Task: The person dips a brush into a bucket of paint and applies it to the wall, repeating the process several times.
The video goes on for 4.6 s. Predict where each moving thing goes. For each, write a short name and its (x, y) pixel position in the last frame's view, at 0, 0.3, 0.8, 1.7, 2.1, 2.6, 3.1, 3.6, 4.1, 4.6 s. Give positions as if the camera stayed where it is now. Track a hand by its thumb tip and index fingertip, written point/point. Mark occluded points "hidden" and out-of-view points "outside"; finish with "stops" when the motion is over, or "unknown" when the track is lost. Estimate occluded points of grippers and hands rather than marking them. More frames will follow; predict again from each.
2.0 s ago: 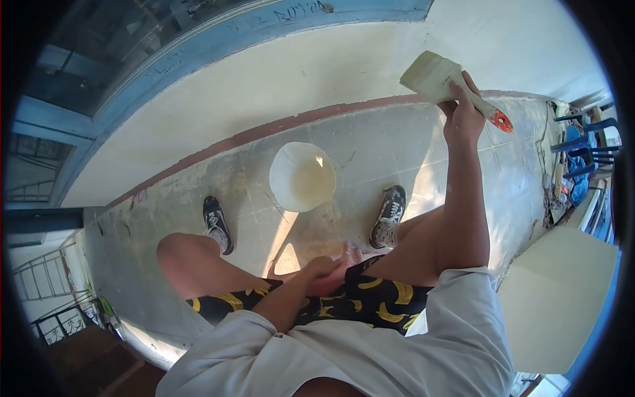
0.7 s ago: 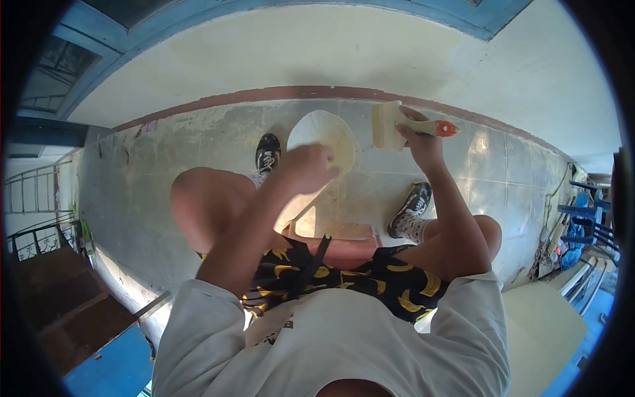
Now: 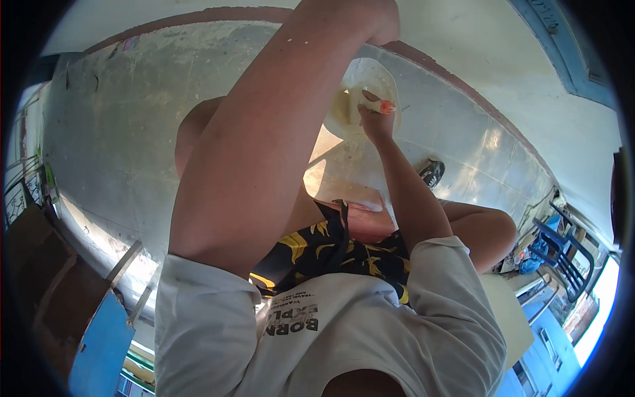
wide paintbrush with orange handle tip: (361, 105) (362, 105) (363, 104) (405, 115) (382, 103) (385, 110) (388, 119) (512, 122) (545, 110) (541, 104)
left hand: (380, 30)/(360, 26) (389, 28)/(366, 26) (380, 22)/(359, 17) (389, 28)/(358, 2) (410, 38)/(381, 12) (422, 52)/(394, 20) (431, 57)/(407, 29) (434, 76)/(422, 48) (446, 82)/(433, 58) (444, 80)/(433, 58)
right hand: (360, 106)/(363, 94) (360, 106)/(362, 95) (361, 107)/(364, 94) (412, 116)/(406, 107) (376, 106)/(381, 99) (378, 111)/(385, 104) (385, 116)/(391, 108) (518, 131)/(515, 132) (551, 119)/(548, 121) (547, 115)/(543, 117)

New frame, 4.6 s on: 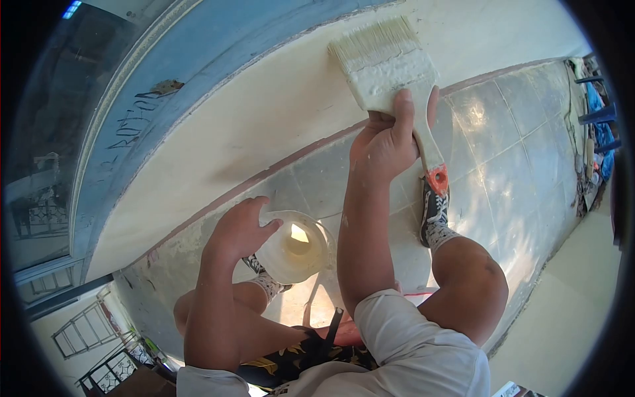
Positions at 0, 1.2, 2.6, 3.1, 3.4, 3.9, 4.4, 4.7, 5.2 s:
wide paintbrush with orange handle tip: (396, 85) (396, 87) (392, 88) (363, 97) (352, 101) (335, 108) (342, 102) stops
right hand: (411, 95)/(431, 85) (410, 96)/(433, 87) (407, 97)/(427, 88) (375, 106)/(404, 95) (360, 116)/(397, 102) (341, 119)/(378, 106) (349, 117)/(386, 102) stops

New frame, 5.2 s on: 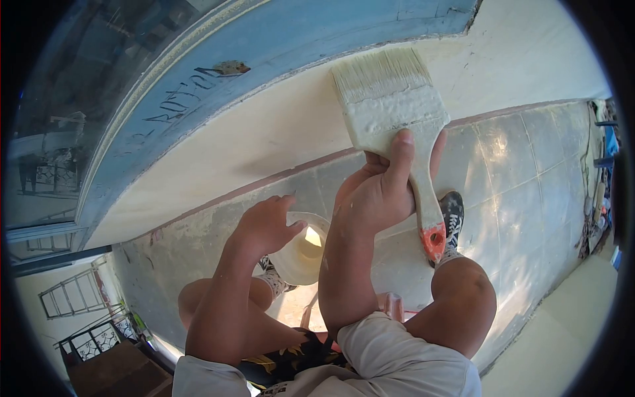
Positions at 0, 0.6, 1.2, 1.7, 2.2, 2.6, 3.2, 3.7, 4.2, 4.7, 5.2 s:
wide paintbrush with orange handle tip: (397, 119) (448, 147) (426, 138) (437, 131) (476, 119) (480, 114) (458, 122) (437, 134) (445, 125) (451, 135) (442, 148)
left hand: (301, 225)/(288, 201) (306, 225)/(294, 201) (307, 223)/(294, 200) (309, 223)/(296, 201) (307, 225)/(295, 203) (307, 223)/(295, 201) (313, 225)/(301, 203) (311, 225)/(300, 203) (313, 230)/(302, 208) stops
right hand: (407, 136)/(434, 128) (456, 157)/(474, 151) (433, 147)/(450, 139) (451, 147)/(466, 134) (494, 139)/(501, 127) (491, 128)/(504, 119) (465, 127)/(484, 123) (442, 148)/(456, 138) (452, 137)/(466, 128) (458, 146)/(472, 138) (445, 153)/(460, 148)

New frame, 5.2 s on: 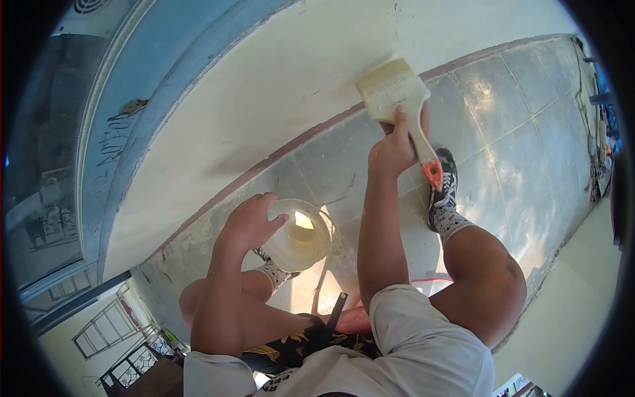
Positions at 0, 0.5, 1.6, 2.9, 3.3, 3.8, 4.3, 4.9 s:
wide paintbrush with orange handle tip: (399, 104) (374, 97) (415, 83) (295, 236) (294, 242) (292, 247) (291, 238) (296, 245)
left hand: (284, 216)/(272, 196) (286, 220)/(275, 199) (291, 220)/(280, 201) (289, 259)/(290, 262) (300, 257)/(301, 251) (305, 257)/(307, 253) (300, 255)/(304, 251) (300, 257)/(302, 253)
right hand: (402, 109)/(423, 99) (378, 98)/(401, 87) (420, 84)/(436, 77) (292, 239)/(291, 219) (295, 247)/(291, 233) (293, 253)/(289, 239) (292, 243)/(289, 228) (290, 249)/(291, 231)

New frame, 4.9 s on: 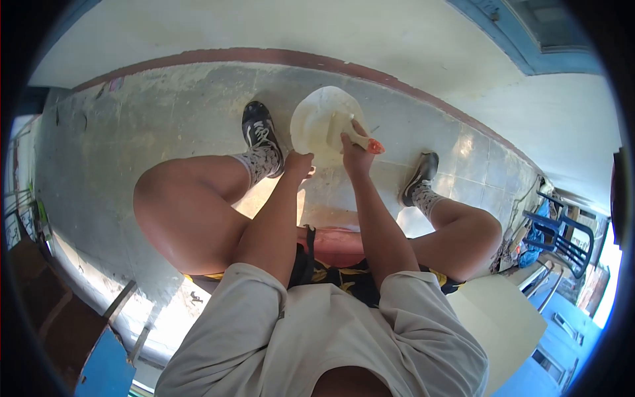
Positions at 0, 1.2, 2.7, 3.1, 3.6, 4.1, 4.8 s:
wide paintbrush with orange handle tip: (348, 136) (353, 144) (433, 62) (444, 47) (390, 35) (384, 19) (410, 15)
left hand: (313, 155)/(309, 155) (292, 66)/(274, 51) (293, 63)/(280, 54) (293, 66)/(280, 59) (291, 63)/(278, 57) stops
right hand: (341, 136)/(350, 123) (356, 143)/(365, 134) (436, 55)/(442, 64) (448, 41)/(454, 50) (396, 25)/(402, 34) (392, 8)/(401, 17) (413, 6)/(423, 17)

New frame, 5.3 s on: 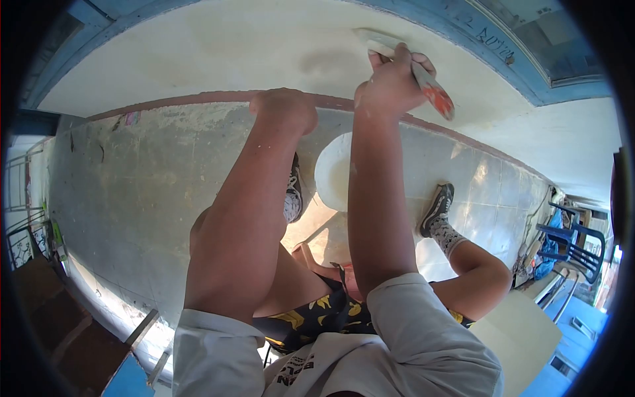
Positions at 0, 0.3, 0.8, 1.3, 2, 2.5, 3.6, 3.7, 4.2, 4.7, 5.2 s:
wide paintbrush with orange handle tip: (401, 58) (379, 52) (403, 44) (395, 55) (456, 59) (449, 54) (424, 141) (434, 124) (435, 120) (443, 145) (477, 130)
left hand: (297, 121)/(291, 119) (291, 122)/(288, 117) (297, 121)/(288, 120) (300, 120)/(286, 119) (311, 115)/(304, 114) (308, 117)/(304, 117) (321, 120)/(302, 109) (324, 118)/(307, 110) (339, 120)/(318, 105) (345, 121)/(322, 108) (352, 121)/(331, 107)
right hand: (397, 48)/(410, 56) (381, 42)/(391, 50) (398, 40)/(411, 48) (393, 46)/(405, 53) (453, 45)/(464, 54) (444, 44)/(456, 53) (425, 136)/(432, 140) (435, 117)/(441, 122) (440, 110)/(445, 116) (447, 142)/(453, 148) (478, 128)/(484, 136)

